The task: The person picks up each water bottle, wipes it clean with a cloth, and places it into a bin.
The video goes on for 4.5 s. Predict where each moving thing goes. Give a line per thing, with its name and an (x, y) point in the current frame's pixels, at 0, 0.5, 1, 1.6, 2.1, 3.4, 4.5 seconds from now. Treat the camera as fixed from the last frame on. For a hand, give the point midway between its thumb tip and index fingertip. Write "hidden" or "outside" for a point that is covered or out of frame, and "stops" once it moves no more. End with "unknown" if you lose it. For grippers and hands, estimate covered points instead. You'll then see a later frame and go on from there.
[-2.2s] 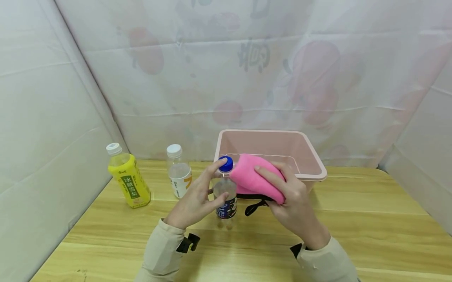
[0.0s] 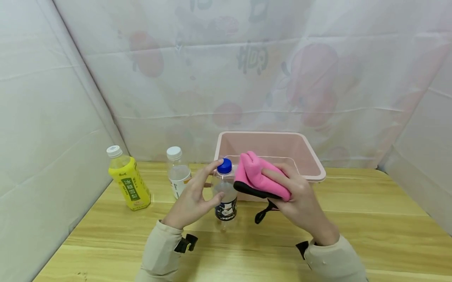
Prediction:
pink cloth with black trim: (261, 179) (252, 184) (249, 212) (247, 230) (247, 211) (258, 174) (247, 227)
right hand: (271, 184) (263, 191) (269, 220) (265, 230) (256, 208) (268, 177) (267, 231)

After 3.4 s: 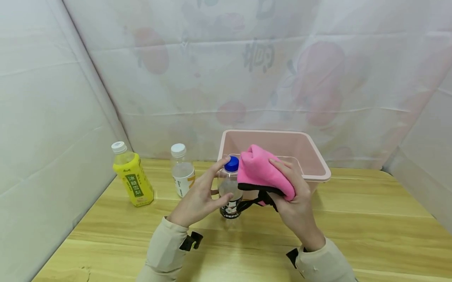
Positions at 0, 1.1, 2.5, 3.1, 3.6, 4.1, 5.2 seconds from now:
pink cloth with black trim: (263, 173) (250, 226) (264, 176) (255, 201) (249, 223) (251, 217) (263, 178)
right hand: (273, 176) (270, 230) (274, 177) (272, 209) (269, 228) (264, 214) (271, 178)

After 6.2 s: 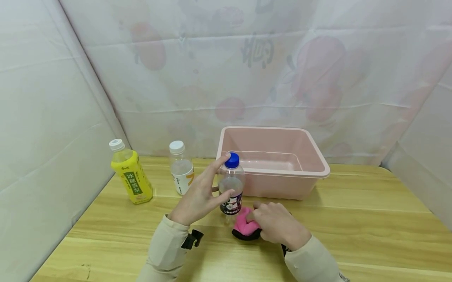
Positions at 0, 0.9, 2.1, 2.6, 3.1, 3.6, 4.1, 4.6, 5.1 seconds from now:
pink cloth with black trim: (247, 223) (258, 186) (249, 219) (252, 214) (257, 190) (257, 192) (258, 192) (263, 194) (283, 197)
left hand: (238, 173) (237, 174) (237, 173) (237, 174) (237, 173) (237, 174) (237, 174) (239, 175) (229, 168)
right hand: (266, 228) (272, 185) (267, 223) (267, 213) (269, 190) (270, 191) (271, 191) (281, 195) (297, 198)

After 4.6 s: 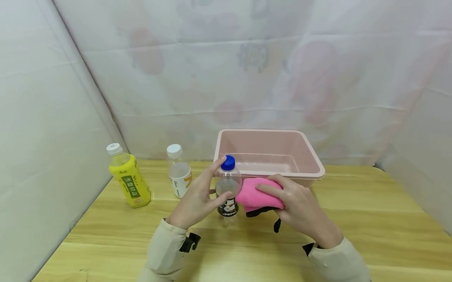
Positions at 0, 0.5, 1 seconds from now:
blue-capped Pepsi bottle: (227, 190) (229, 188) (226, 178)
pink cloth with black trim: (260, 196) (280, 198) (289, 201)
left hand: (236, 177) (226, 171) (208, 168)
right hand: (277, 196) (293, 199) (302, 201)

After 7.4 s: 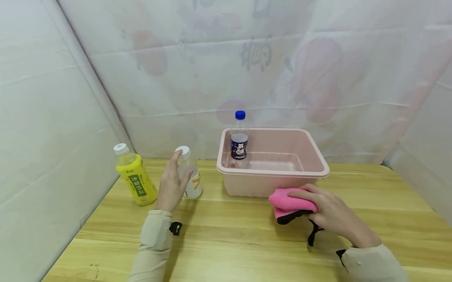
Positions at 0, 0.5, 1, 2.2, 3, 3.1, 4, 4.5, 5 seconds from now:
clear bottle with white cap and white label: (189, 173) (208, 193) (227, 202) (235, 203) stops
pink cloth with black trim: (292, 204) (288, 201) (281, 199) (258, 193) (254, 225) (254, 225) (261, 196) (260, 188) (258, 210)
left hand: (193, 161) (211, 180) (233, 187) (243, 190) stops
right hand: (308, 204) (300, 201) (294, 198) (267, 200) (275, 230) (274, 232) (272, 195) (273, 190) (272, 215)

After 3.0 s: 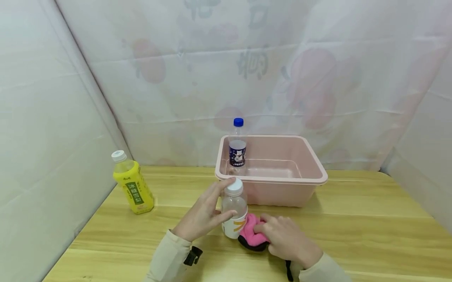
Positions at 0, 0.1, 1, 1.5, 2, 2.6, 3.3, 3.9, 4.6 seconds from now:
pink cloth with black trim: (254, 233) (253, 232) (260, 202) (259, 194) (257, 217) (253, 233) (264, 192) (261, 195) (254, 232)
right hand: (274, 238) (274, 240) (271, 201) (272, 196) (272, 222) (270, 233) (273, 195) (274, 199) (274, 234)

